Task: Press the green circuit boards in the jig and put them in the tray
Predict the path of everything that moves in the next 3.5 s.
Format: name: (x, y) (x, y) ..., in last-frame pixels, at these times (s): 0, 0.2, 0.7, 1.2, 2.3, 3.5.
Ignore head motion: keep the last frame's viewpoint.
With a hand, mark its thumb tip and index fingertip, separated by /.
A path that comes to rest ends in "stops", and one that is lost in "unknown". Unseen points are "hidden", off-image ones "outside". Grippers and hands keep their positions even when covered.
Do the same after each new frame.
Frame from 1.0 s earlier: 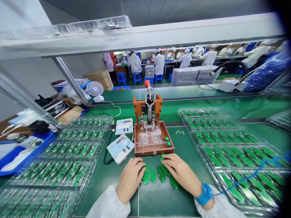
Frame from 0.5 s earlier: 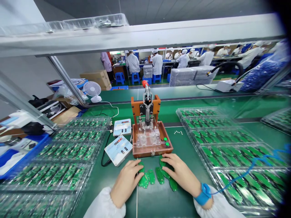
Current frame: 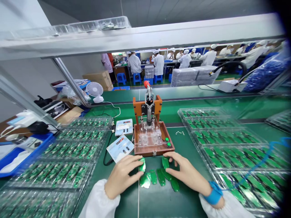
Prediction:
green circuit board: (143, 165) (142, 144) (145, 140) stops
green circuit board: (165, 162) (159, 144) (155, 140) (153, 139) (153, 139) hidden
red-handled jig lever: (146, 84) (146, 84) (146, 84) (146, 84) (151, 114) (149, 115)
left hand: (141, 168)/(143, 162) (142, 149)/(142, 145) (144, 143)/(146, 140) (142, 153)/(147, 149) (158, 167)/(160, 164) (128, 150)/(127, 130)
right hand: (168, 167)/(163, 155) (161, 149)/(158, 142) (156, 142)/(153, 138) (169, 106)/(166, 103) (152, 129)/(146, 120) (151, 130)/(147, 119)

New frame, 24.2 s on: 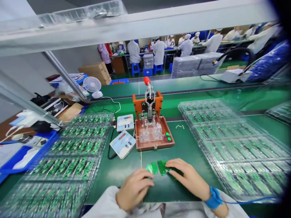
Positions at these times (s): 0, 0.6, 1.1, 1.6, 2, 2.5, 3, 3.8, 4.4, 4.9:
green circuit board: (149, 169) (147, 173) (146, 165) (146, 136) stops
green circuit board: (155, 168) (155, 169) (158, 161) (156, 135) (156, 135) (154, 134) (154, 134) (154, 134) (154, 134) hidden
red-handled jig lever: (147, 81) (147, 81) (147, 81) (147, 81) (147, 81) (147, 81) (147, 74) (150, 113) stops
left hand: (147, 183)/(154, 186) (144, 181)/(149, 178) (146, 172)/(148, 166) (147, 139)/(147, 135) (147, 139)/(147, 136) (149, 156)/(149, 148) (157, 166)/(158, 159) (156, 162)/(158, 160) (146, 155)/(148, 154) (130, 145)/(128, 126)
right hand: (168, 170)/(164, 168) (155, 174)/(151, 168) (159, 165)/(155, 159) (156, 136)/(153, 133) (156, 137)/(154, 134) (170, 100)/(168, 96) (141, 62)/(139, 70) (154, 129)/(148, 122) (156, 128)/(149, 122) (156, 128)/(149, 122)

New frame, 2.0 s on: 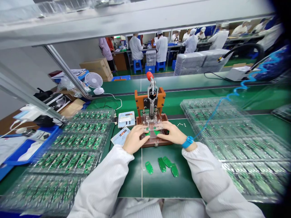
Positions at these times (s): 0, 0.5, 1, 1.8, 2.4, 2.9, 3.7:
red-handled jig lever: (149, 76) (149, 76) (150, 68) (153, 109) stops
left hand: (149, 135)/(149, 133) (150, 153)/(150, 145) (158, 162)/(159, 156) (157, 159)/(159, 157) (147, 151)/(149, 151) (131, 142)/(129, 123) (128, 144)/(126, 123)
right hand: (157, 135)/(155, 131) (173, 97)/(171, 93) (144, 55)/(142, 64) (156, 126)/(150, 118) stops

